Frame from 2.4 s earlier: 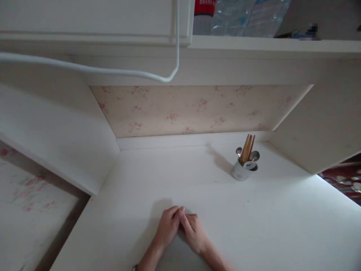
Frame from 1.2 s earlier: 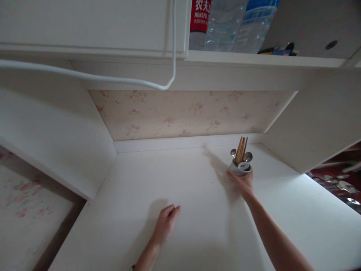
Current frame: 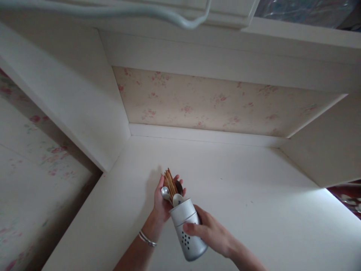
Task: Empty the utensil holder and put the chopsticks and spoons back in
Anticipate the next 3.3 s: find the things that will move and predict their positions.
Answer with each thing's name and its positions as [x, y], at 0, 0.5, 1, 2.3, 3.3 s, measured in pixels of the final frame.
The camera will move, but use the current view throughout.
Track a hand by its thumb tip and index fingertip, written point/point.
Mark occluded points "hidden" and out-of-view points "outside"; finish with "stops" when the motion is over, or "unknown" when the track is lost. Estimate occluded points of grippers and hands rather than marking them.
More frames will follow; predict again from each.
perforated metal utensil holder: [188, 230] [192, 237] [196, 233] [199, 227] [203, 235]
bunch of chopsticks and spoons: [172, 189] [171, 194] [175, 192] [175, 190] [177, 195]
left hand: [166, 176]/[176, 177] [165, 177]/[168, 176] [165, 177]/[170, 174] [168, 179]/[171, 174] [161, 175]/[168, 174]
right hand: [186, 227]/[182, 216] [191, 228]/[183, 224] [195, 220]/[184, 220] [202, 207]/[186, 219] [206, 214]/[188, 228]

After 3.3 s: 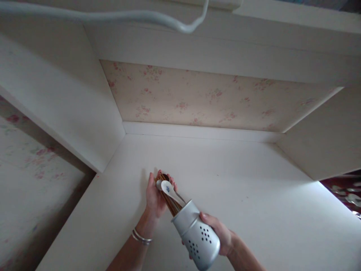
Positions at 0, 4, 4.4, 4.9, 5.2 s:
bunch of chopsticks and spoons: [170, 194] [145, 149] [146, 151] stops
left hand: [155, 174]/[163, 173] [149, 151]/[147, 149] [152, 146]/[151, 146] [149, 148]/[150, 147] [148, 149]/[152, 148]
right hand: [201, 213]/[183, 226] [201, 230]/[183, 221] stops

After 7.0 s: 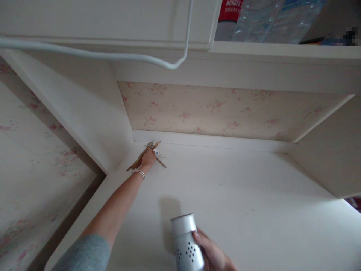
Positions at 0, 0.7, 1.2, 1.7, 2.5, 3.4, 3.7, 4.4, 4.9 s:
perforated metal utensil holder: [187, 242] [186, 168] [178, 145] stops
bunch of chopsticks and spoons: [144, 157] [145, 156] [145, 156] [145, 156] [145, 156] [145, 156] [151, 152] [148, 159] [137, 190]
light wooden chopstick: [159, 160] [159, 153] [159, 153] [159, 153] [159, 153] [159, 153] [161, 155] [156, 161] [149, 192]
left hand: [154, 151]/[154, 151] [161, 188]/[162, 189] [161, 190]/[163, 192] [163, 190]/[164, 192] [191, 194]/[187, 206] [173, 171]/[170, 178] [161, 149]/[158, 147] [160, 156]/[158, 150] [153, 183]/[151, 174]
right hand: [194, 234]/[181, 230] [183, 171]/[189, 162] [174, 149]/[182, 142] unknown

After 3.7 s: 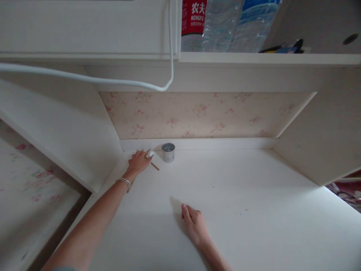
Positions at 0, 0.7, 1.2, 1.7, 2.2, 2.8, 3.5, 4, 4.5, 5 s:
perforated metal utensil holder: [168, 152] [168, 152] [168, 152] [168, 152] [167, 152] [178, 172] [189, 194] stops
bunch of chopsticks and spoons: [141, 161] [139, 169] [128, 205] [129, 206] [130, 209] [128, 209] [134, 204] stops
light wooden chopstick: [152, 163] [147, 171] [141, 206] [141, 209] [143, 216] [140, 219] [138, 214] [139, 217] [137, 211] [152, 178]
left hand: [151, 157]/[147, 156] [151, 165]/[148, 159] [144, 195]/[142, 185] [145, 198]/[143, 192] [144, 202]/[140, 196] [142, 201]/[140, 196] [115, 218]/[116, 216] [135, 202]/[131, 213] [138, 200]/[135, 209] [154, 181]/[153, 185]
right hand: [183, 205]/[182, 221] [184, 202]/[183, 218] [182, 208]/[181, 222] [176, 196]/[175, 205] [164, 158]/[167, 150] [180, 176]/[180, 175] [193, 205]/[192, 200] [196, 217]/[198, 211] [197, 214]/[198, 207] [187, 210]/[198, 191]

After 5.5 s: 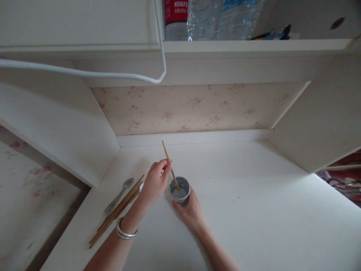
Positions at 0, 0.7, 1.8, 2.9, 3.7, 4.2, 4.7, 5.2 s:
light wooden chopstick: [170, 165] [176, 175] [181, 177] [179, 177] stops
dark wooden chopstick: [120, 209] [120, 209] [120, 209] [125, 209] [149, 181] [188, 167] [180, 177] [179, 178]
left hand: [170, 166]/[171, 162] [177, 175]/[178, 176] [180, 207]/[174, 185] [181, 208]/[175, 187] unknown
right hand: [176, 202]/[183, 184] [175, 204]/[182, 184] [116, 222]/[116, 218] [111, 221]/[117, 219] [137, 204]/[143, 185] [183, 174]/[182, 172] [180, 177]/[177, 180] [177, 178]/[175, 181]

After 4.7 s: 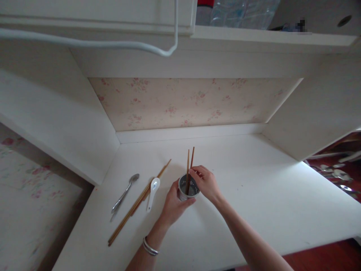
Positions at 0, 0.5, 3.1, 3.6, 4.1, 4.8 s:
light wooden chopstick: hidden hidden [166, 153] [188, 168] [189, 170] [185, 171]
left hand: [194, 199]/[185, 179] [194, 200]/[185, 180] [171, 161]/[169, 159] [189, 171]/[189, 172] [189, 175]/[189, 170] [196, 201]/[187, 177]
right hand: [192, 170]/[188, 172] [189, 171]/[186, 174] [187, 201]/[190, 178] [187, 200]/[190, 176] [187, 200]/[190, 177] [199, 195]/[205, 170]

